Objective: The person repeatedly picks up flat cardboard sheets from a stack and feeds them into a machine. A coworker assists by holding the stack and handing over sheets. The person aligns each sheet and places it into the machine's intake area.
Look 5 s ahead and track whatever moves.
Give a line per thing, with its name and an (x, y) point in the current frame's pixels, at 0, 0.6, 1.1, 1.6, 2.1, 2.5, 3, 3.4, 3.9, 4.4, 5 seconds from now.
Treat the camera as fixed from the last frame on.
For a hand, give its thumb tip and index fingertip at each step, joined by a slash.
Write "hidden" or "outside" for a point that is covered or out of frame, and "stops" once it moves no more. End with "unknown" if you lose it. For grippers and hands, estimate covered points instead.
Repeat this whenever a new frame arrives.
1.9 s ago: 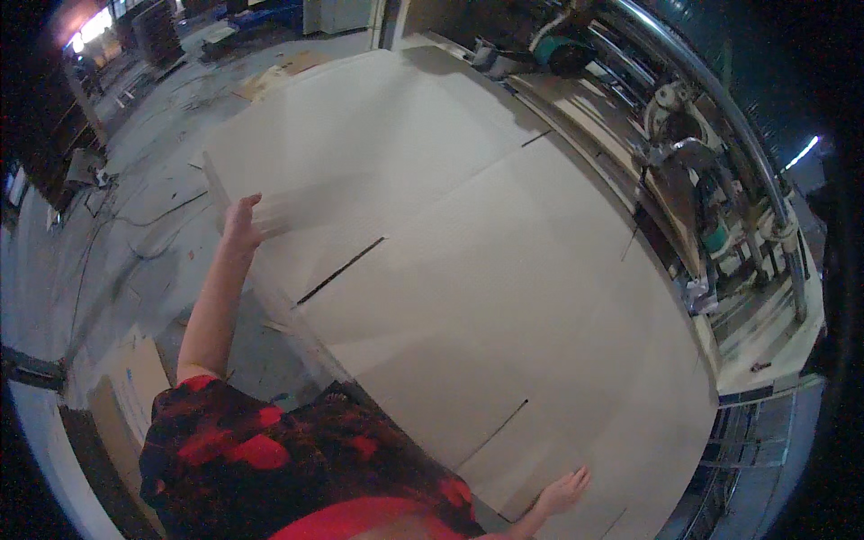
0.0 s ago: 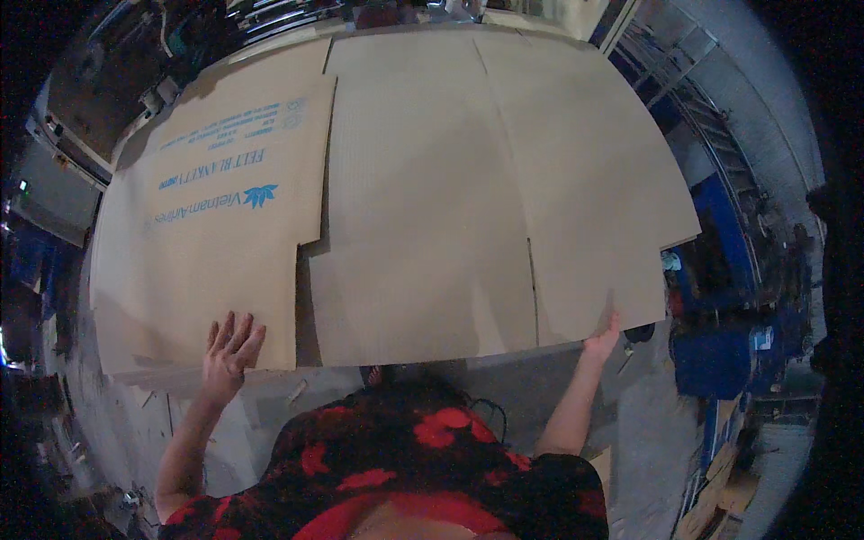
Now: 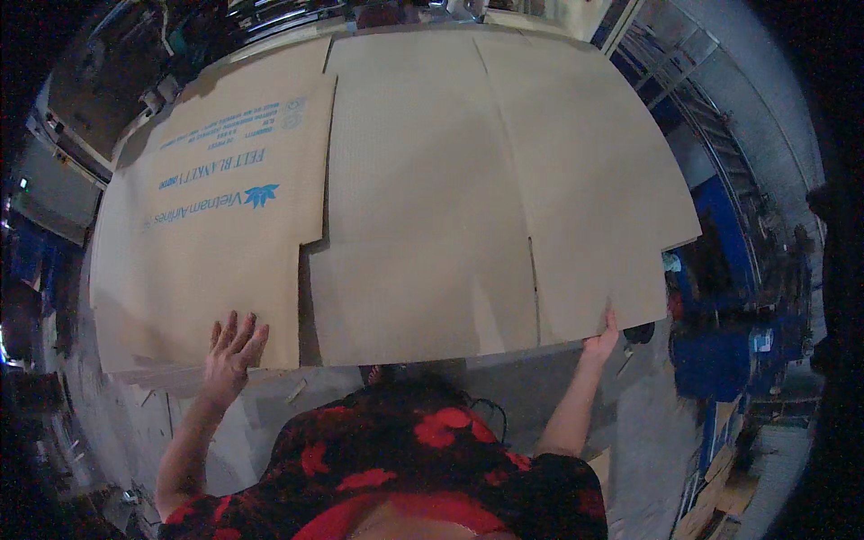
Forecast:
printed cardboard box blank: (405, 196) (292, 197) (271, 222) (264, 219) (286, 192) (313, 177) (305, 172) (311, 177) (260, 194) (251, 189) (251, 180)
left hand: (250, 352)/(262, 325) (279, 344)/(293, 316) (281, 348)/(292, 321) (275, 353)/(286, 325) (298, 200)/(300, 183) (308, 140)/(305, 152) (304, 147)/(305, 163) (303, 142)/(302, 155) (256, 285)/(259, 260) (208, 319)/(202, 305) (193, 324)/(186, 309)
right hand: (614, 309)/(609, 302) (492, 302)/(490, 273) (463, 298)/(443, 283) (462, 296)/(439, 279) (455, 303)/(432, 285) (443, 306)/(426, 289) (450, 318)/(427, 294) (442, 313)/(421, 283) (457, 298)/(435, 271) (438, 282)/(422, 263) (448, 255)/(426, 236)

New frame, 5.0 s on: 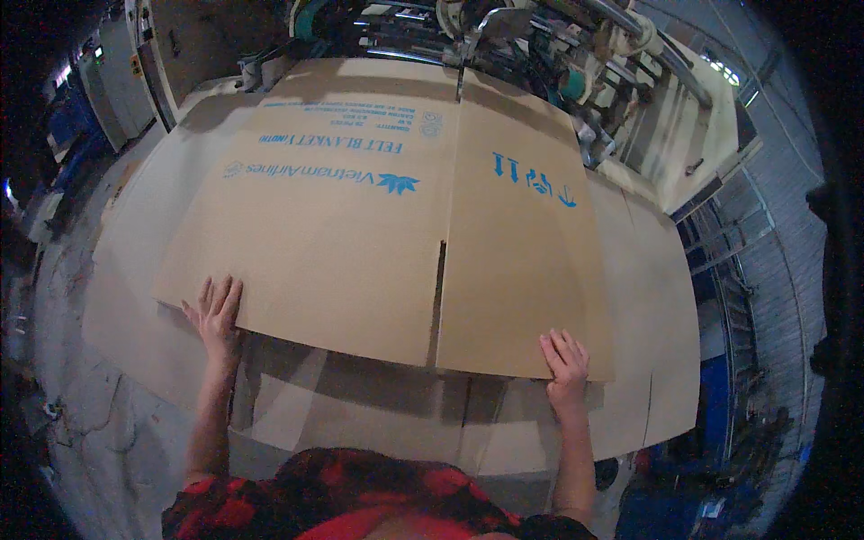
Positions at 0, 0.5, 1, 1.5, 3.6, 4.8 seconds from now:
printed cardboard box blank: (402, 196) (390, 203) (381, 258) (350, 191) hidden hidden
printed cardboard box blank: (405, 412) (405, 412) (405, 412) (405, 412) outside (375, 536)
left hand: (233, 302)/(237, 282) (228, 292)/(233, 261) (230, 317)/(234, 288) outside outside outside
right hand: (554, 363)/(545, 339) (561, 329)/(547, 306) (575, 327)/(555, 297) (622, 505)/(630, 491) outside outside

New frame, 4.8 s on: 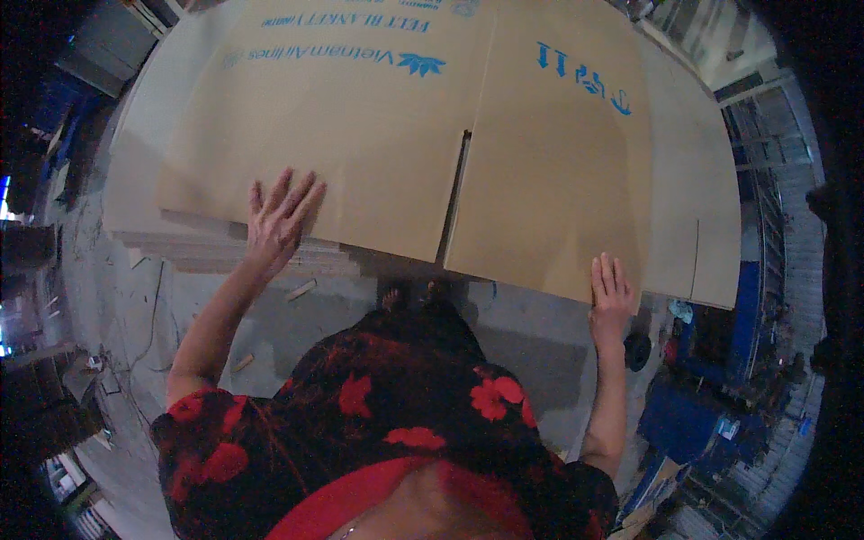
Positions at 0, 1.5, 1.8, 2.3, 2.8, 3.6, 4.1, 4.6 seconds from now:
printed cardboard box blank: (419, 115) (453, 62) (442, 75) (418, 83) (417, 139) (318, 46) stops
printed cardboard box blank: (691, 196) (691, 196) (691, 196) (691, 196) (691, 196) (691, 196) (691, 196) (369, 265)
left hand: (312, 215)/(329, 184) (311, 207)/(320, 191) (267, 207)/(267, 185) (254, 192)/(259, 167) (255, 196)/(258, 163) (258, 168)/(252, 138) (205, 409)/(202, 402) (185, 405)/(196, 398)
right hand: (603, 293)/(597, 261) (586, 258)/(584, 238) (598, 261)/(590, 239) (599, 224)/(588, 198) (616, 209)/(601, 178) (586, 165)/(572, 142) (612, 388)/(625, 381) (604, 382)/(619, 373)

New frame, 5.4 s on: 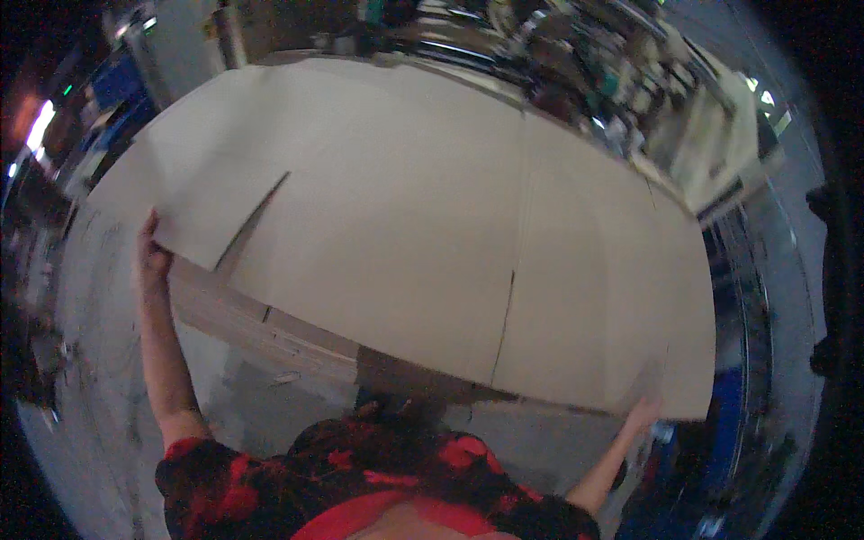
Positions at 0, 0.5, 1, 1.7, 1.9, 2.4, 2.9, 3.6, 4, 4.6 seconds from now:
printed cardboard box blank: (412, 216) (479, 266) (493, 267) (423, 237) (420, 238) (421, 223) (430, 248) (391, 312) (372, 408) (372, 408)
printed cardboard box blank: hidden hidden (659, 323) (659, 323) (659, 323) (659, 323) (659, 323) (659, 323) (659, 323) outside
left hand: (156, 214)/(163, 207) (100, 219)/(100, 201) (250, 302)/(281, 272) (304, 335)/(338, 320) (304, 333)/(337, 316) (295, 296)/(300, 282) (295, 316)/(303, 298) (300, 327)/(302, 301) (261, 466)/(251, 459) outside
right hand: (646, 392)/(661, 394) (646, 461)/(641, 455) (643, 423)/(652, 419) (576, 425)/(576, 396) (578, 426)/(576, 395) (570, 396)/(570, 372) (586, 394)/(587, 373) (602, 355)/(595, 330) (605, 455)/(606, 446) outside

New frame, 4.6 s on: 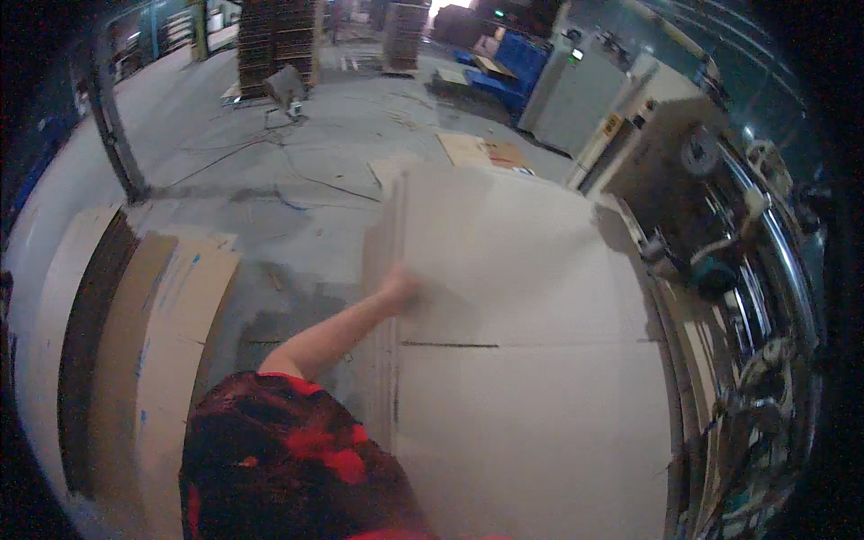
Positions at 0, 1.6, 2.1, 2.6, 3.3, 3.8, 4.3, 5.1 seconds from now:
printed cardboard box blank: (527, 391) (542, 519) (521, 539) (543, 487) (532, 470) (552, 480) (537, 506) (489, 505)
left hand: (420, 283)/(417, 280) (442, 200)/(456, 190) (426, 430)/(451, 451) (419, 440)/(446, 458) (428, 431)/(455, 451) (458, 401)/(473, 401) (446, 397)/(461, 397) (456, 412)/(479, 419)

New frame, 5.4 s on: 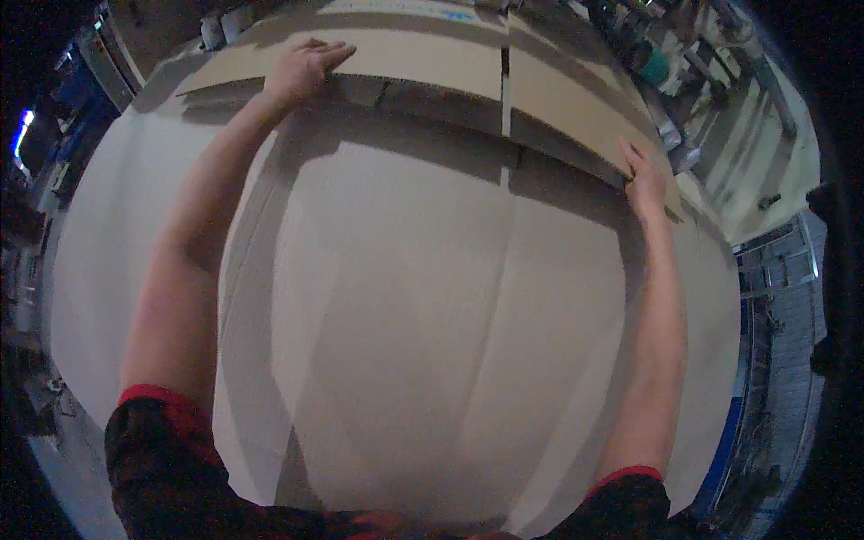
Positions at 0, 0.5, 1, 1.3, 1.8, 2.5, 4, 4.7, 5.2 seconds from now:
printed cardboard box blank: (439, 54) outside outside outside hidden hidden hidden hidden hidden
printed cardboard box blank: (405, 297) (405, 297) (405, 297) (306, 277) (292, 286) (378, 310) (358, 235) (363, 213) (387, 203)
left hand: (323, 73)/(354, 43) (136, 317)/(118, 291) (117, 400)/(119, 387) (129, 376)/(123, 363) (76, 378)/(91, 369) unknown
right hand: (633, 181)/(627, 142) (613, 413)/(609, 387) (614, 481)/(631, 464) (556, 498)/(577, 475) (550, 518)/(572, 496) (623, 520)/(625, 514) (567, 494)/(565, 483) (568, 478)/(572, 462) (593, 470)/(599, 453)

